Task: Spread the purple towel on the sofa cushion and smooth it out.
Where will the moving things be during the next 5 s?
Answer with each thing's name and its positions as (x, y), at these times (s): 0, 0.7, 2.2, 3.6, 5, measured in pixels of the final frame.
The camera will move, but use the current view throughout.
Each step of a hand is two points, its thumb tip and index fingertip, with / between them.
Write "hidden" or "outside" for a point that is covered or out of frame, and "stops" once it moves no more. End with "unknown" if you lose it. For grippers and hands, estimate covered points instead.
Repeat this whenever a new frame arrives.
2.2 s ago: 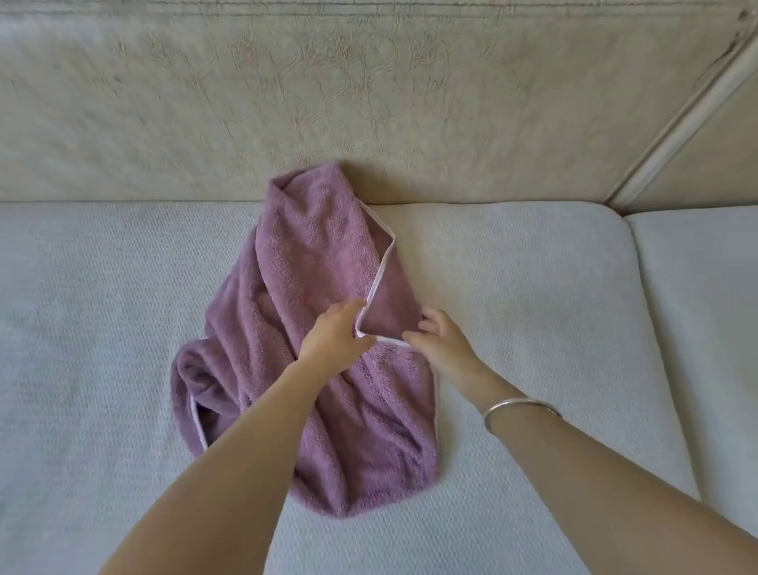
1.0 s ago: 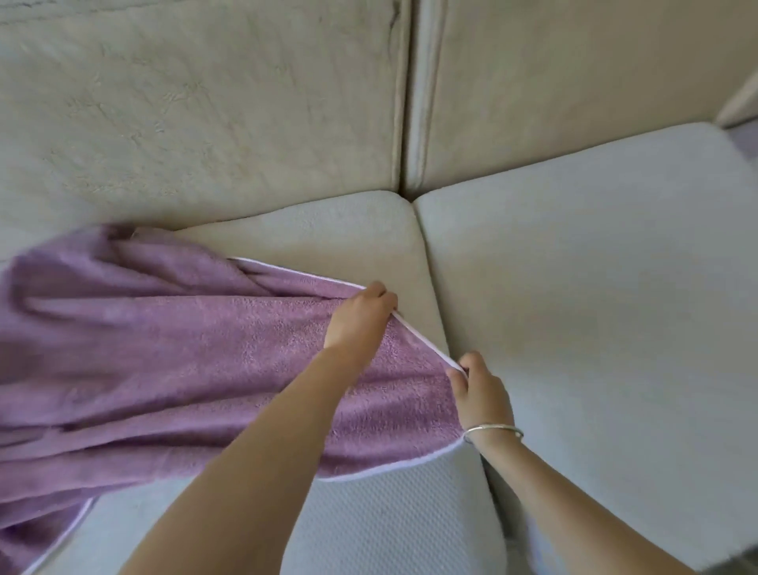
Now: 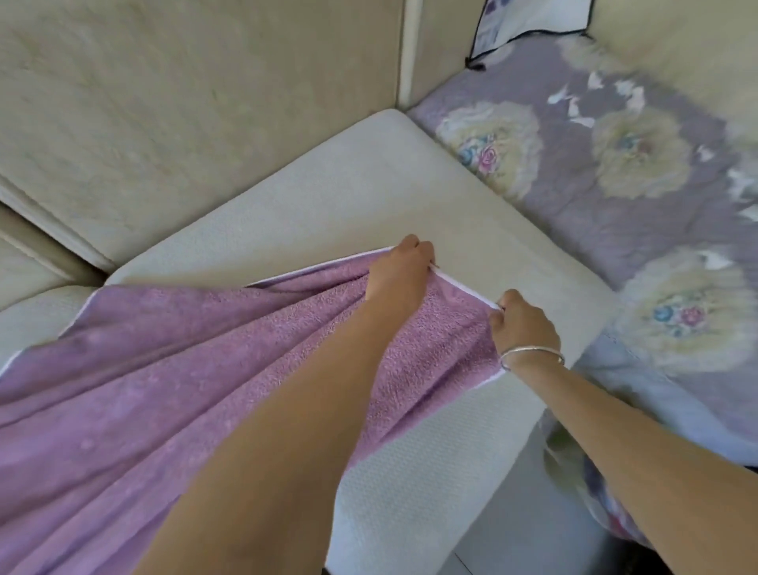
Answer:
purple towel with white trim: (166, 409) (82, 476) (281, 332) (252, 365) (282, 229)
left hand: (410, 262)/(421, 257) (213, 374)/(230, 345) (365, 211)/(362, 217) (278, 262)/(269, 263) (352, 175)/(323, 142)
right hand: (496, 303)/(502, 303) (321, 374)/(327, 349) (444, 187)/(436, 188) (312, 241)/(310, 233) (358, 143)/(351, 131)

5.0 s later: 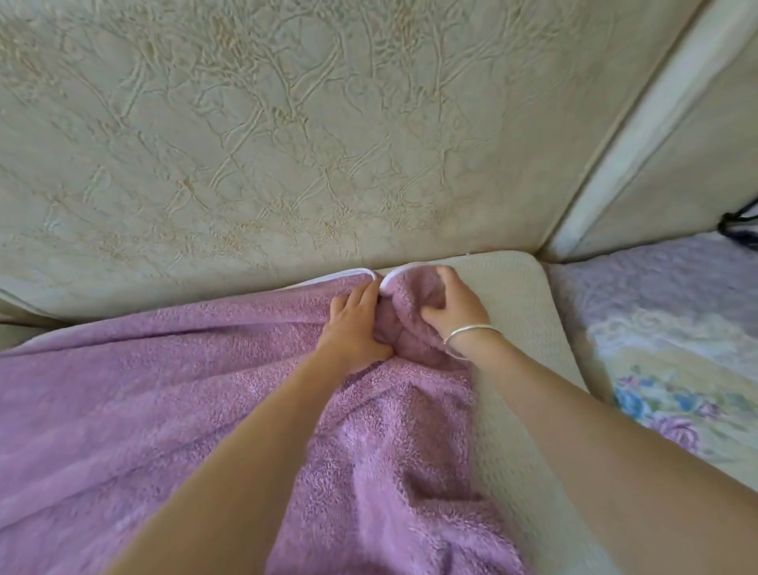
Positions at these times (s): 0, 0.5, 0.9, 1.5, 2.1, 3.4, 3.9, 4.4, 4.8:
purple towel with white trim: (189, 427) (215, 384) (236, 396) (234, 370) (259, 430) (277, 367) (268, 418) (168, 519) (150, 538)
left hand: (390, 350)/(378, 276) (414, 300)/(380, 225) (415, 304)/(398, 256) (438, 298)/(440, 278) (321, 306)/(323, 264) (460, 305)/(451, 263) (478, 358)/(469, 329) (483, 537)/(469, 494) (432, 524)/(417, 509)
right hand: (423, 308)/(430, 277) (483, 231)/(498, 239) (448, 276)/(468, 279) (481, 274)/(510, 286) (524, 228)/(526, 237) (552, 283)/(541, 297) (528, 328)/(506, 349) (467, 560)/(455, 553) (511, 572)/outside

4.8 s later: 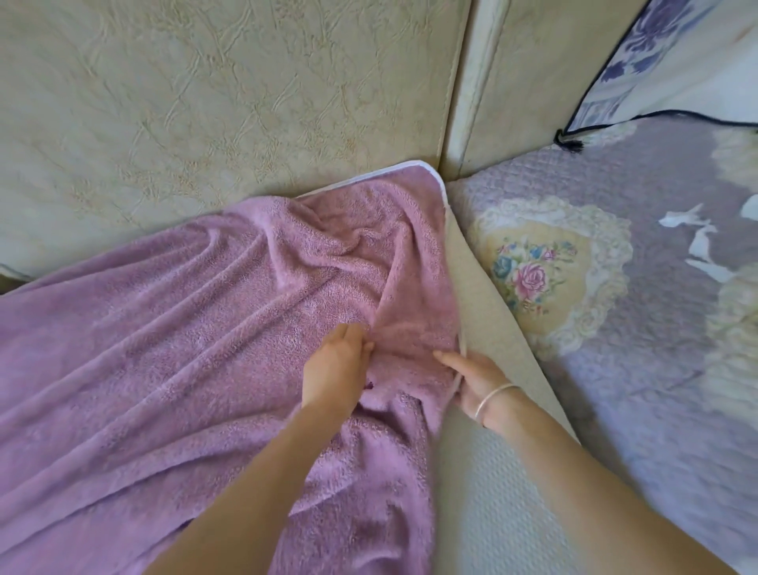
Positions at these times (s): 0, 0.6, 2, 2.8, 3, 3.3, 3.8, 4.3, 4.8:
purple towel with white trim: (166, 391) (239, 382) (302, 364) (335, 387) (349, 400) (347, 413) (222, 474) (93, 560) (91, 560)
left hand: (369, 332)/(361, 334) (439, 335)/(443, 319) (535, 369)/(549, 363) (553, 406)/(556, 402) (558, 401)/(561, 397) (567, 438)/(582, 394) (468, 566)/(476, 555) outside outside
right hand: (426, 357)/(421, 356) (495, 387)/(501, 386) (528, 454)/(558, 488) (587, 525)/(624, 549) (624, 514)/(677, 547) (622, 497)/(671, 529) outside outside outside

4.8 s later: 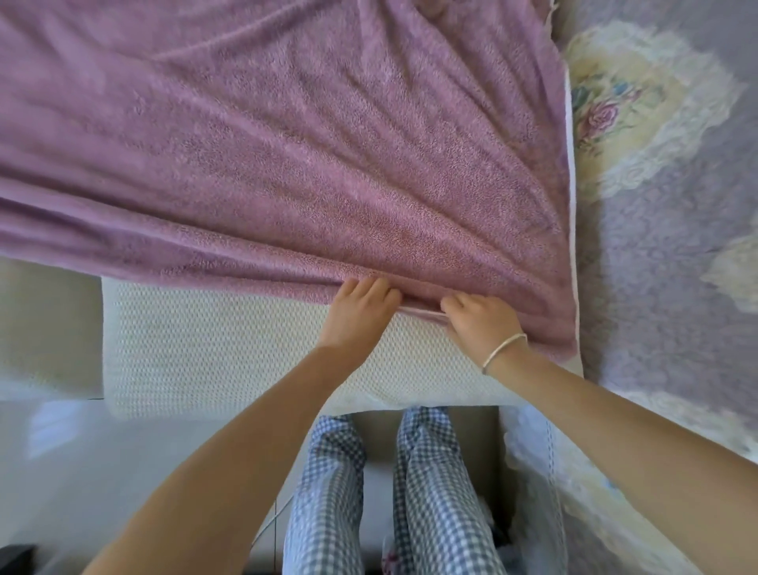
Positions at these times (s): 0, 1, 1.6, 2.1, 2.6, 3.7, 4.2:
purple towel with white trim: (178, 130) (104, 131) (87, 123) (43, 119) (44, 140) outside outside
left hand: (370, 328)/(381, 317) (263, 346)/(266, 338) (223, 382)/(227, 365) (125, 343)/(117, 337) (119, 381)/(106, 371) outside outside
right hand: (458, 342)/(455, 326) (323, 376)/(313, 362) (311, 410)/(300, 381) (202, 365)/(188, 344) (200, 379)/(191, 362) (71, 328)/(56, 319) (66, 380)/(48, 357)

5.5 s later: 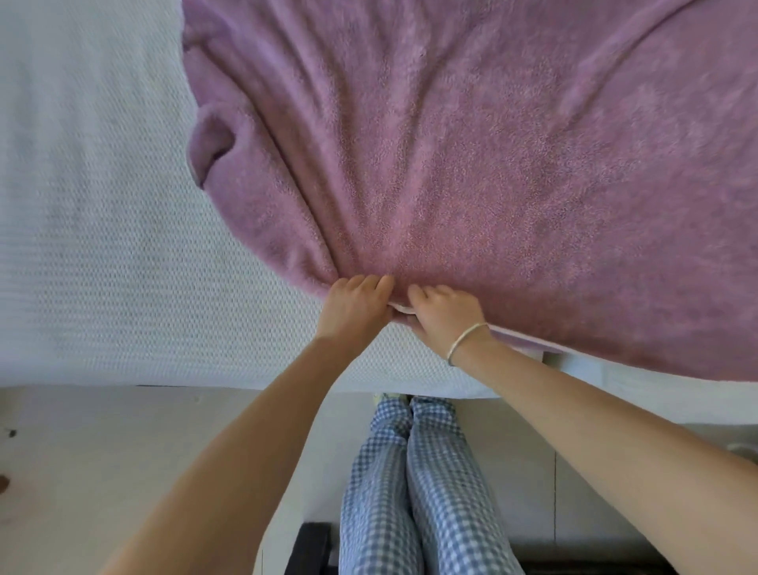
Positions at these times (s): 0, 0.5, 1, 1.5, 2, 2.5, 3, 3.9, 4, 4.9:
purple towel with white trim: (533, 130) (502, 132) (453, 121) (420, 142) (369, 149) (395, 167) (414, 172) (525, 198) (543, 203) (573, 188)
left hand: (390, 310)/(377, 310) (308, 314)/(316, 301) (219, 279)/(228, 263) (106, 272)/(120, 265) (96, 337)/(113, 333) (169, 394)/(183, 375) (215, 379)/(214, 376) (441, 350)/(439, 353) (448, 347)/(443, 352) (462, 371)/(462, 362)
right hand: (406, 304)/(411, 287) (363, 294)/(363, 277) (293, 265)/(298, 260) (341, 349)/(331, 340) (281, 373)/(271, 356) (280, 408)/(268, 385) (305, 380)/(300, 369) (515, 369)/(515, 351) (520, 342)/(516, 346) (567, 381)/(562, 369)

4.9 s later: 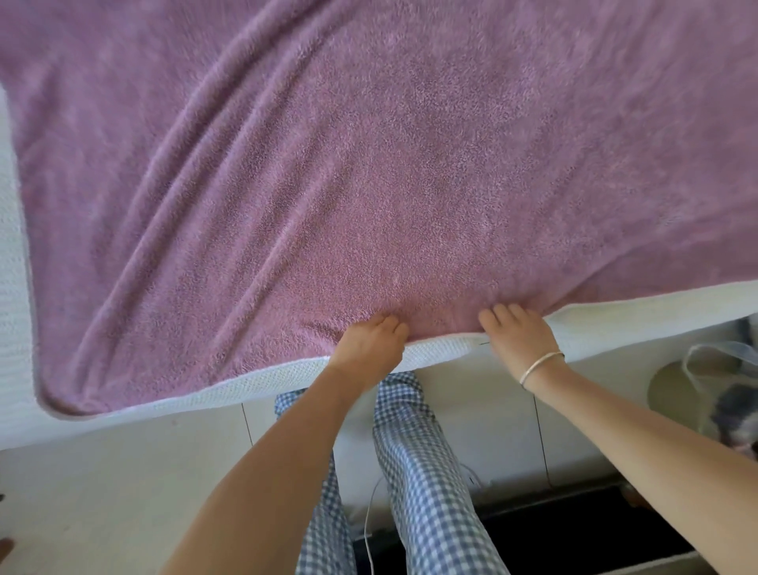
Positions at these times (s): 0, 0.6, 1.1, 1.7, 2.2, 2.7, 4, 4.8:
purple towel with white trim: (462, 136) (464, 151) (464, 151) (117, 145) (123, 102) (129, 81) outside outside
left hand: (392, 348)/(392, 339) (178, 244)/(179, 244) (27, 262)/(17, 259) outside/(8, 259) outside/(8, 209) outside/(5, 129) (2, 11)/outside (29, 32)/outside
right hand: (497, 335)/(490, 324) (227, 242)/(233, 240) (39, 206)/(9, 197) outside outside/(2, 90) (19, 103)/(6, 86) outside outside

